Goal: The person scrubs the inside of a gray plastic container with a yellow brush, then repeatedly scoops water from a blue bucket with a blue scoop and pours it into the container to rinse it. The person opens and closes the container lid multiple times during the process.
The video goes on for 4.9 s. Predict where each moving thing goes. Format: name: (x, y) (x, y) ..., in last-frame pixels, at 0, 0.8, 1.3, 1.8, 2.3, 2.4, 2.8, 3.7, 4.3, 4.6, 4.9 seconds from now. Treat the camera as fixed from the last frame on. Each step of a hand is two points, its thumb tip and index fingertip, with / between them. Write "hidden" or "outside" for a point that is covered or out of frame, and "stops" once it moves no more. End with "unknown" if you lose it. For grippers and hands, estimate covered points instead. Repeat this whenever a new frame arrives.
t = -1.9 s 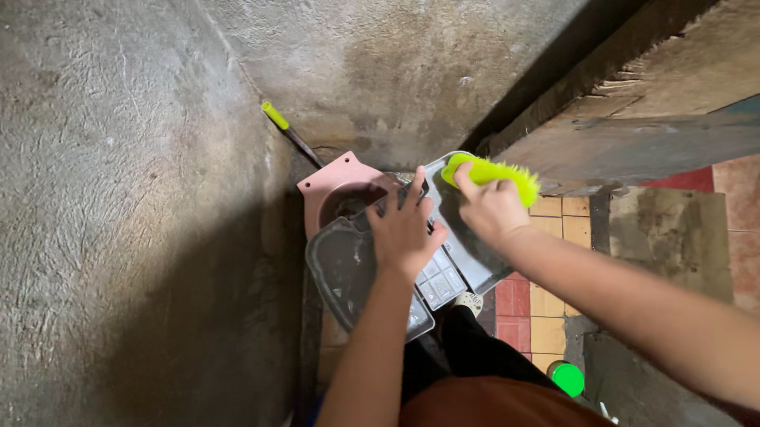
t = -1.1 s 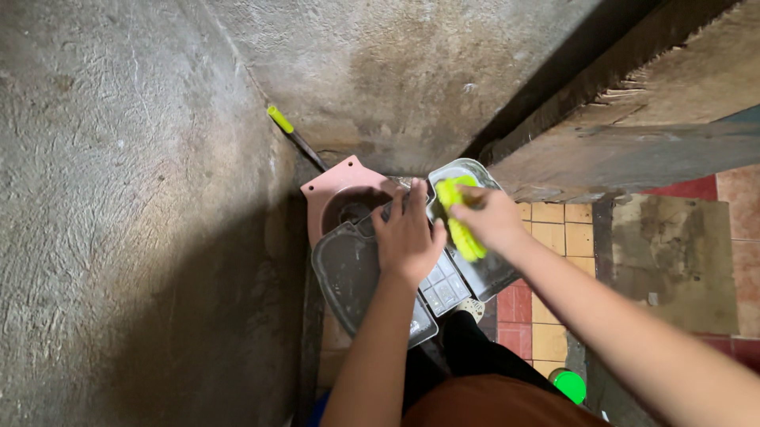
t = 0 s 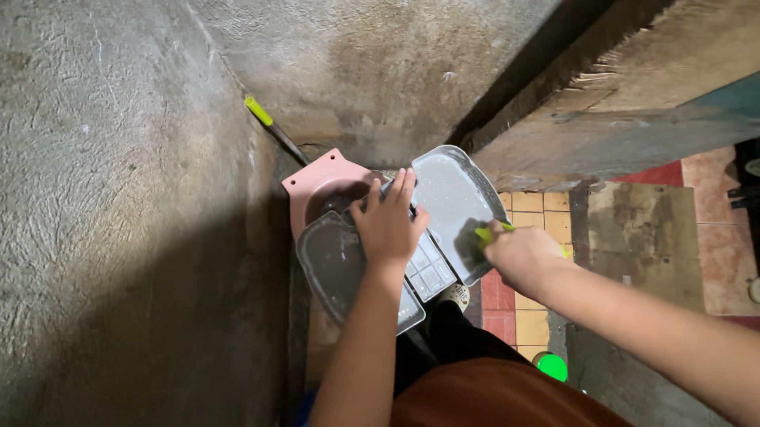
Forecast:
yellow scrub brush: (501, 237) (460, 157) (451, 149) (427, 161) (437, 148) (454, 146) (516, 227) (435, 220) (409, 256) (395, 323) (397, 419)
gray plastic lidded bin: (404, 242) (404, 242) (401, 242) (405, 246) (403, 247) (402, 246) (397, 239) (404, 246) (399, 217) stops
left hand: (419, 208)/(408, 171) (414, 210)/(402, 164) (413, 206)/(404, 166) (423, 211)/(382, 173) (415, 208)/(398, 168) (414, 210)/(400, 169) (412, 207)/(401, 169) (401, 213)/(411, 181) (366, 240)/(357, 211) (393, 314)/(330, 307) (393, 413)/outside
right hand: (513, 260)/(505, 247) (458, 194)/(438, 162) (458, 184)/(432, 149) (441, 182)/(409, 179) (448, 170)/(416, 159) (462, 175)/(432, 154) (525, 257)/(496, 233) (440, 245)/(416, 218) (414, 263)/(389, 215) (407, 323)/(356, 306) (409, 413)/(375, 421)

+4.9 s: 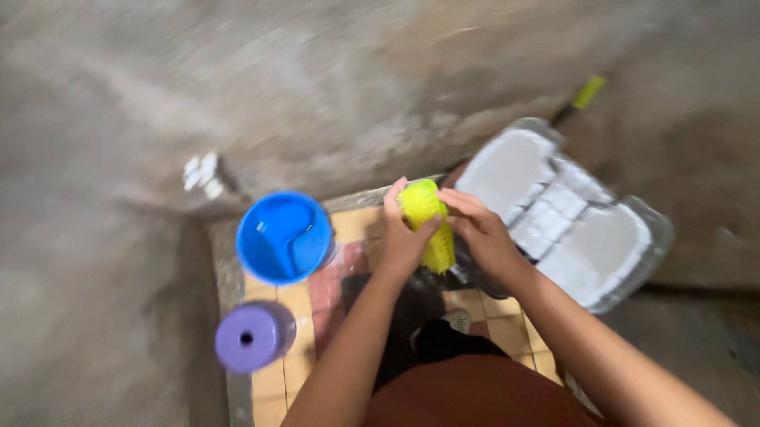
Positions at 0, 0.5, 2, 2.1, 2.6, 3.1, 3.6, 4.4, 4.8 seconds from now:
yellow scrub brush: (427, 224) (258, 342) (244, 269) (240, 265) (244, 255) (248, 266) (240, 276) (224, 280) (229, 283)
blue plastic water scoop: (285, 225) (285, 225) (264, 203) (250, 208) (182, 217) (186, 224) (184, 237) (185, 241) (200, 216)
left hand: (438, 217)/(402, 179) (272, 332)/(246, 318) (254, 256)/(235, 257) (249, 250)/(228, 252) (232, 241)/(230, 238) (242, 251)/(237, 250) (243, 263)/(228, 261) (214, 266)/(201, 267) (210, 275)/(205, 277)
right hand: (454, 223)/(439, 199) (345, 285)/(337, 280) (289, 220)/(298, 219) (282, 227)/(293, 227) (218, 247)/(225, 245) (219, 253)/(222, 253) (229, 260)/(229, 259) (232, 261)/(229, 257) (235, 247)/(239, 244)

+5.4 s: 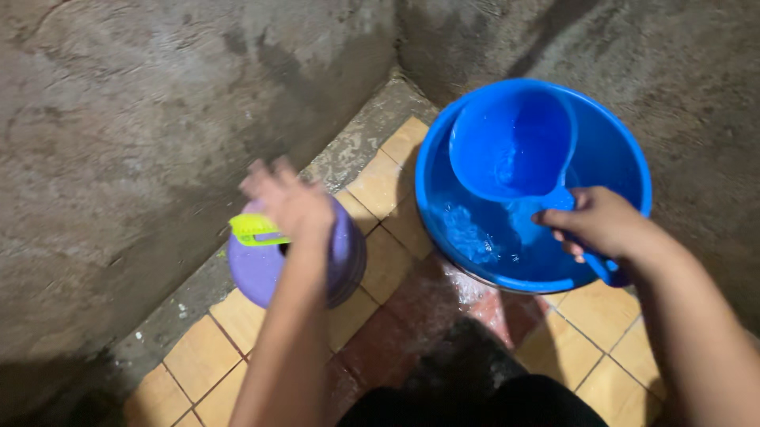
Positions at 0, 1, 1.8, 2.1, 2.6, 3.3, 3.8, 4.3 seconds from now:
gray plastic lidded bin: hidden outside outside outside outside outside (735, 412) outside
blue plastic water scoop: (514, 146) (494, 136) hidden hidden hidden hidden hidden hidden
left hand: (318, 183)/(278, 160) (443, 181)/(424, 157) outside outside outside outside outside outside
right hand: (536, 218)/(556, 231) (474, 217)/(484, 223) unknown

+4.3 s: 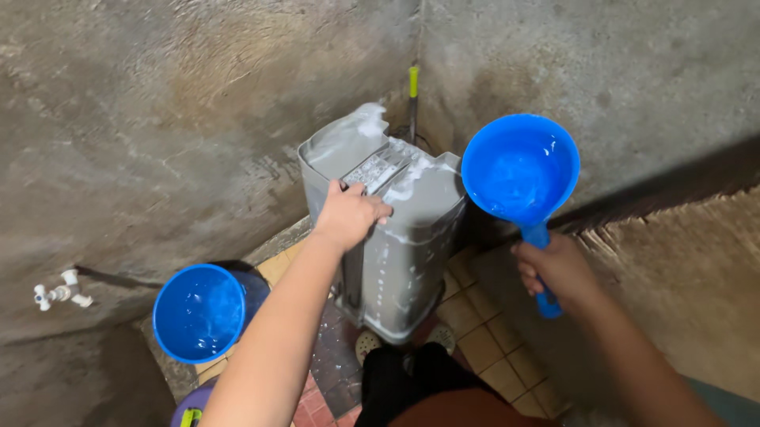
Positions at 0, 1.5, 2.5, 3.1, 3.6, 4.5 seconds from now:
gray plastic lidded bin: (387, 231) (390, 218) (390, 225) (357, 251) (330, 247) (293, 287)
blue plastic water scoop: (520, 171) (482, 109) (515, 119) (525, 157) (494, 197) (449, 213)
left hand: (373, 218)/(383, 220) (427, 207)/(405, 176) (437, 204)/(415, 212) (440, 217)/(416, 217) (426, 259)/(408, 249) (422, 287)/(412, 275)
right hand: (515, 248)/(530, 262) (483, 180)/(496, 189) (516, 191)/(530, 206) (525, 224)/(539, 238) (500, 253)/(506, 261) (458, 253)/(457, 248)

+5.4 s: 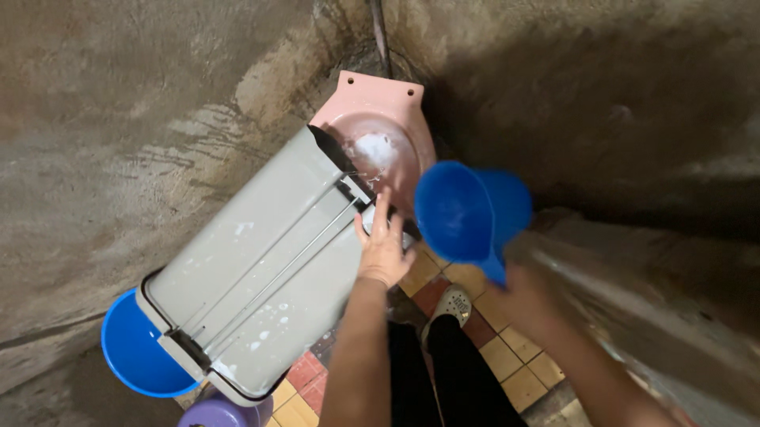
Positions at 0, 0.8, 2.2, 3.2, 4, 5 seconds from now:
gray plastic lidded bin: (271, 263) (304, 238) (338, 196) (310, 192) (360, 155) (360, 155)
blue plastic water scoop: (469, 213) (416, 206) (168, 218) (252, 48) (101, 375) (210, 256)
left hand: (412, 254)/(403, 219) (429, 243)/(423, 207) (215, 224)/(214, 214) (254, 137)/(250, 116) (125, 382)/(124, 365) (191, 339)/(151, 343)
right hand: (482, 281)/(492, 283) (441, 281)/(453, 256) (252, 283)/(256, 249) (325, 169)/(342, 146) (109, 426)/(151, 410) (235, 272)/(237, 260)

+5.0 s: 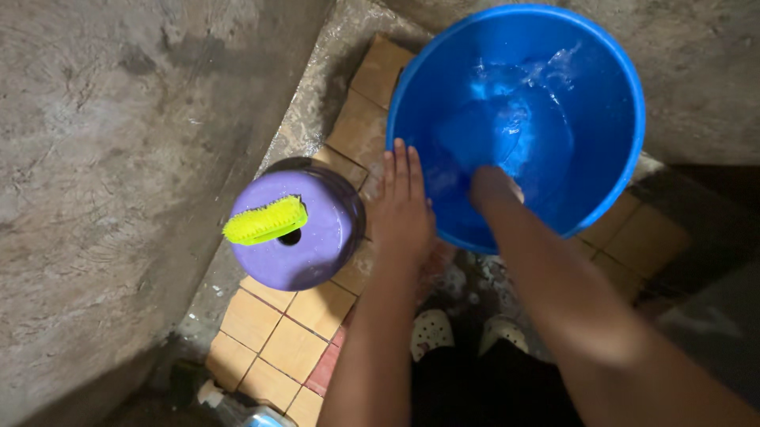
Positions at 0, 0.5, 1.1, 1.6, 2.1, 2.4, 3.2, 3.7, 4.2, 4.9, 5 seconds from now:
gray plastic lidded bin: outside outside outside outside (722, 304) (719, 322) outside outside outside outside outside
blue plastic water scoop: (477, 145) (460, 108) outside outside outside outside outside outside outside outside outside
left hand: (429, 201)/(410, 147) (425, 211)/(404, 174) (656, 295)/(646, 272) outside (709, 238)/(723, 217) (734, 292)/(751, 253) outside outside outside outside outside
right hand: (473, 189)/(484, 181) (460, 193)/(472, 203) (752, 333)/outside outside outside outside outside outside outside outside outside

